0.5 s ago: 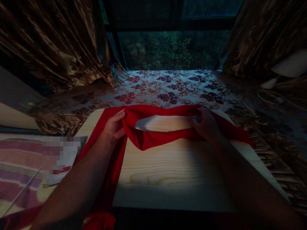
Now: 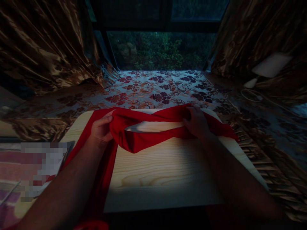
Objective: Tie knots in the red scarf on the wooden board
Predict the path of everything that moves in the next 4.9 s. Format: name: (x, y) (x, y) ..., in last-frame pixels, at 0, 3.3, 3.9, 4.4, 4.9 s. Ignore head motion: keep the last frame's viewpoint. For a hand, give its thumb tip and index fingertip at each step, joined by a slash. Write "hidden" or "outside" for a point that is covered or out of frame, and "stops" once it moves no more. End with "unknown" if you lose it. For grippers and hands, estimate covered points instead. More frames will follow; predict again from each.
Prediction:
long red scarf: (166, 134) (169, 125) (174, 125) (174, 124) (179, 123)
left hand: (114, 118)/(121, 111) (133, 132)/(136, 131) (141, 134)/(138, 123) (139, 122)/(136, 117) (137, 129)/(138, 134)
right hand: (184, 119)/(186, 108) (180, 113)/(181, 112) (194, 120)/(196, 119) (189, 122)/(190, 121) (193, 118)/(193, 119)

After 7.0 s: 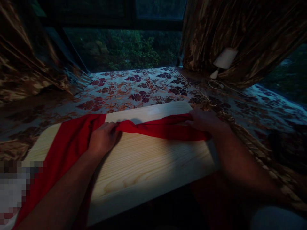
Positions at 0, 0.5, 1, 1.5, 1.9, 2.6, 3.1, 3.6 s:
long red scarf: (166, 130) (172, 129) (158, 146) (163, 163) (161, 172) (164, 160) stops
left hand: (119, 131)/(118, 127) (119, 130)/(119, 126) (118, 133)/(121, 128) (120, 135)/(119, 137) (111, 160)/(112, 162) (122, 142)/(113, 147) (127, 141)/(126, 136) (129, 141)/(126, 142)
right hand: (185, 121)/(189, 119) (155, 133)/(155, 133) (154, 142)/(155, 130) (158, 158)/(144, 143) (174, 166)/(172, 173) (162, 133)/(160, 123) (164, 125)/(161, 123) (156, 135)/(153, 133)

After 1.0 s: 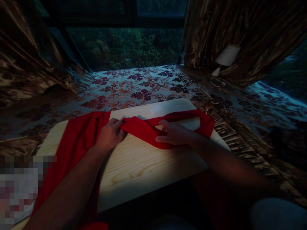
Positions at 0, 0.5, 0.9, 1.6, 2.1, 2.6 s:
long red scarf: (161, 142) (166, 156) (165, 164) (167, 154) stops
left hand: (122, 129)/(125, 124) (125, 131)/(124, 133) (118, 153)/(118, 156) (128, 136)/(119, 141) (132, 137)/(130, 132) (133, 136)/(130, 137)
right hand: (157, 137)/(158, 126) (162, 151)/(149, 137) (177, 156)/(175, 164) (164, 129)/(162, 120) (166, 121)/(164, 119) (159, 131)/(156, 130)

